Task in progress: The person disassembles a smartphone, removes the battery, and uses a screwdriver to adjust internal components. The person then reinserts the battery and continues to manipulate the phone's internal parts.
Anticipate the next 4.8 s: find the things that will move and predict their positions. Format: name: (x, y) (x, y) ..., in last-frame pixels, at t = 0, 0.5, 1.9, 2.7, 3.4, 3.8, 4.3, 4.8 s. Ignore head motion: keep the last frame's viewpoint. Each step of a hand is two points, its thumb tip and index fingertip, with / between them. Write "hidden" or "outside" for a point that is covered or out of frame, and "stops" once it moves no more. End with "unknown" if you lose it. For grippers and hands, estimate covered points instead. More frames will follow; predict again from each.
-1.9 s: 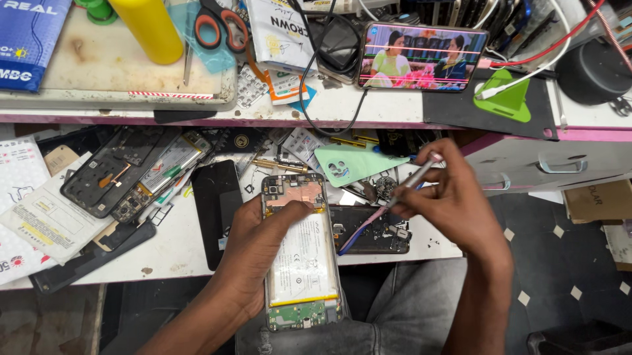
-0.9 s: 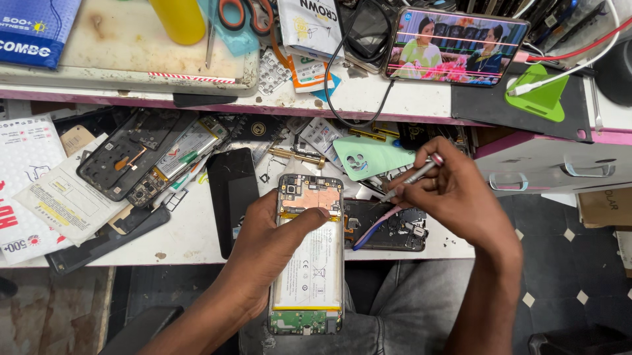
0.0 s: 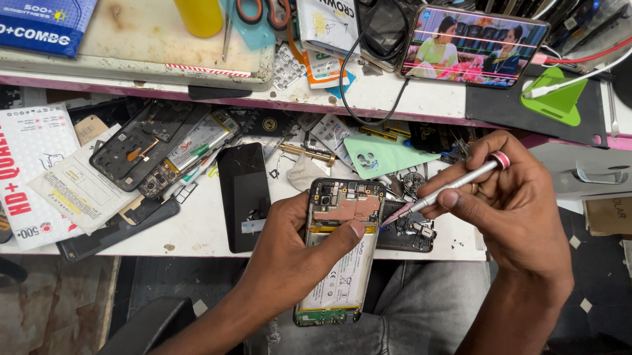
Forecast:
opened smartphone with exposed battery: (338, 253) (340, 254) (339, 254) (337, 253) (335, 257) (333, 259) (329, 262) (328, 266)
left hand: (362, 228)/(367, 210) (363, 227)/(370, 213) (365, 227)/(369, 210) (359, 228)/(365, 213) (359, 226)/(363, 213) (356, 222)/(364, 214) (353, 217)/(358, 219) (353, 216)/(359, 222)
right hand: (448, 191)/(469, 162) (445, 190)/(465, 163) (441, 191)/(460, 164) (439, 190)/(456, 164) (441, 189)/(459, 161) (451, 186)/(470, 159) (455, 187)/(474, 165) (440, 193)/(464, 170)

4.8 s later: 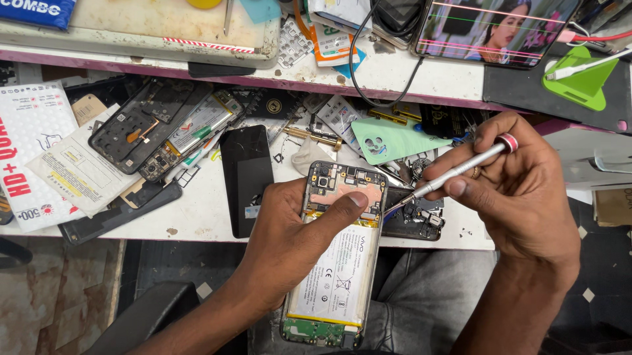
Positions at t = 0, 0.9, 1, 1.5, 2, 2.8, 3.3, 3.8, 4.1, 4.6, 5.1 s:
opened smartphone with exposed battery: (334, 253) (337, 243) (337, 242) (337, 237) (337, 236) (338, 238) (337, 238) (334, 238) (328, 239) stops
silver screwdriver with red cap: (451, 175) (449, 178) (452, 178) (458, 180) (465, 187) (469, 188) (468, 189) (496, 186) (499, 190) (487, 207) (469, 211)
left hand: (360, 202)/(366, 208) (372, 215)/(371, 199) (372, 220)/(373, 199) (372, 220)/(371, 197) (370, 218)/(371, 205) (372, 218)/(371, 196) (371, 218)/(373, 197) (371, 216)/(370, 196) (364, 218)/(362, 203) (362, 205)/(361, 189) (361, 205)/(362, 188)
right hand: (454, 179)/(481, 154) (451, 185)/(480, 157) (454, 187)/(483, 155) (458, 187)/(491, 156) (465, 191)/(498, 159) (467, 192)/(506, 160) (466, 193)/(503, 161) (495, 188)/(544, 151) (494, 192)/(550, 156) (465, 210)/(529, 183) (446, 212)/(507, 190)

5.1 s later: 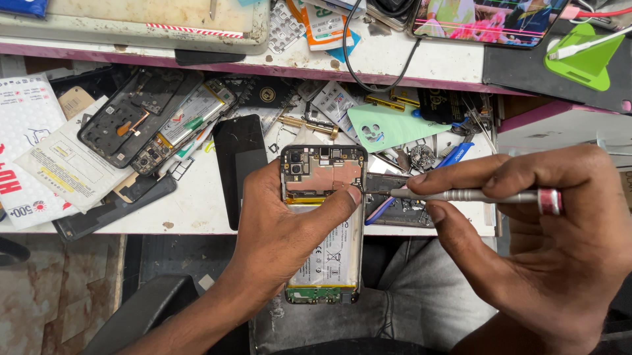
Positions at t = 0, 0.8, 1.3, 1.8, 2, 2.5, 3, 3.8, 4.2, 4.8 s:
opened smartphone with exposed battery: (323, 225) (322, 224) (322, 225) (325, 226) (325, 226) (328, 232) (327, 233) (326, 239) (336, 248) (334, 252)
silver screwdriver with red cap: (464, 196) (463, 196) (457, 195) (450, 194) (447, 191) (438, 183) (435, 180) (426, 187) (436, 186) (478, 195)
left hand: (354, 194)/(355, 176) (354, 191)/(354, 178) (353, 192)/(353, 174) (350, 187)/(352, 171) (346, 190)/(350, 173) (344, 190)/(343, 172) (344, 188)/(343, 168) (346, 201)/(342, 174) (355, 206)/(357, 184) (354, 202)/(353, 183)
right hand: (440, 198)/(504, 173) (440, 194)/(500, 173) (434, 196)/(495, 177) (429, 197)/(483, 175) (426, 195)/(475, 171) (412, 182)/(463, 163) (423, 196)/(446, 163) (396, 199)/(427, 165) (401, 202)/(423, 166) (452, 198)/(489, 177)

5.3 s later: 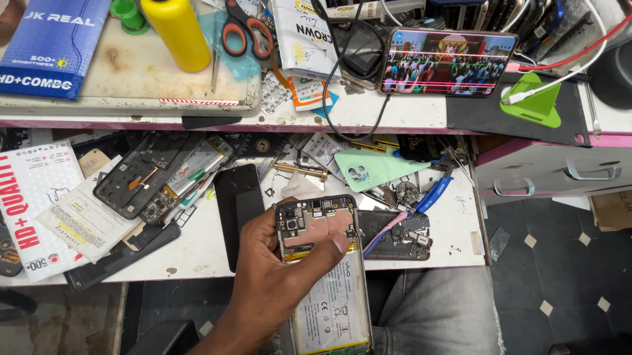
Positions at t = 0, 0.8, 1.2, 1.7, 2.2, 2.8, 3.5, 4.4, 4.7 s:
opened smartphone with exposed battery: (325, 281) (322, 272) (323, 275) (324, 270) (324, 267) (344, 285) (345, 287) (341, 281) (336, 280)
silver screwdriver with red cap: hidden hidden hidden (399, 197) (400, 192) (429, 200) (417, 199) (393, 189) (388, 188)
left hand: (341, 243)/(342, 224) (338, 239)/(336, 218) (339, 237)/(337, 220) (343, 224)/(339, 215) (342, 225)/(341, 219) (370, 255)/(370, 237) (376, 264)/(377, 239) (354, 240)/(354, 224) (348, 235)/(346, 218)
right hand: (436, 240)/(461, 224) (489, 223)/(509, 203) (529, 232)/(550, 211) (390, 197)/(399, 187) (394, 192)/(399, 180) (435, 202)/(446, 163) (426, 190)/(432, 156) (400, 177)/(411, 152) (393, 178)/(410, 153)

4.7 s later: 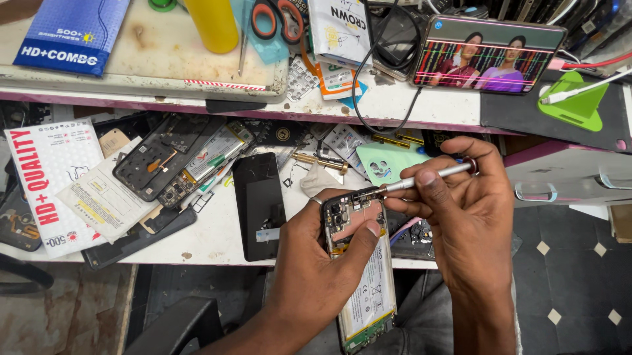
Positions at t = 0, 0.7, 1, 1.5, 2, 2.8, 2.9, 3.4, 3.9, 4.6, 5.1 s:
opened smartphone with exposed battery: (360, 271) (357, 269) (357, 269) (353, 268) (357, 269) (354, 268) (353, 268) (354, 268) (347, 261) (353, 268) (358, 275)
silver screwdriver with red cap: (419, 180) (419, 180) (417, 180) (416, 182) (401, 183) (392, 185) (392, 185) (394, 186) (431, 201) (434, 210) (435, 217)
left hand: (376, 226)/(374, 209) (373, 216)/(373, 217) (371, 211)/(370, 217) (361, 205)/(363, 212) (352, 200)/(355, 205) (342, 200)/(352, 208) (342, 200)/(352, 208) (345, 200)/(354, 206) (358, 213)/(354, 204) (370, 213)/(368, 208) (375, 221)/(373, 217)
right hand: (426, 170)/(444, 145) (425, 171)/(444, 145) (422, 170)/(446, 146) (419, 174)/(455, 146) (402, 177)/(436, 160) (385, 182)/(418, 167) (385, 182)/(418, 167) (389, 182)/(419, 171) (409, 193)/(469, 165) (413, 224)/(448, 199) (408, 215)/(443, 196)

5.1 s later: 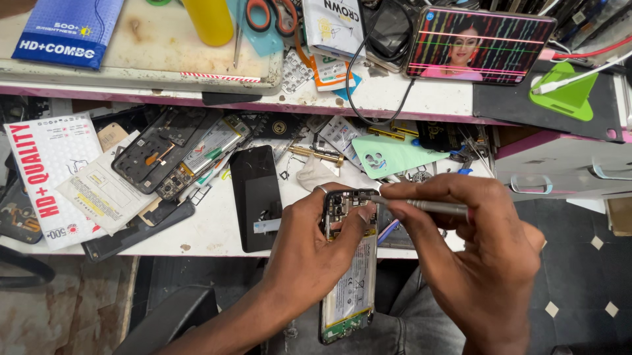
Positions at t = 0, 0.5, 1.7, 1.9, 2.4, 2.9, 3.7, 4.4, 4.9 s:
opened smartphone with exposed battery: (350, 266) (354, 274) (447, 268) (469, 271) (472, 273) (421, 264) (335, 227) (348, 233) (358, 240)
silver screwdriver with red cap: (423, 206) (431, 211) outside outside outside outside outside outside (612, 204)
left hand: (366, 213)/(365, 209) (372, 221)/(368, 219) (482, 228)/(477, 225) (506, 234)/(499, 235) (508, 231)/(503, 232) (448, 211)/(447, 212) (338, 172)/(344, 181) (355, 182)/(371, 191) (376, 209)/(381, 205)
right hand: (396, 205)/(430, 185) (403, 214)/(439, 194) (612, 242)/outside outside outside outside/(623, 177) outside/(620, 139) outside/(603, 144) (549, 164)/(582, 139)

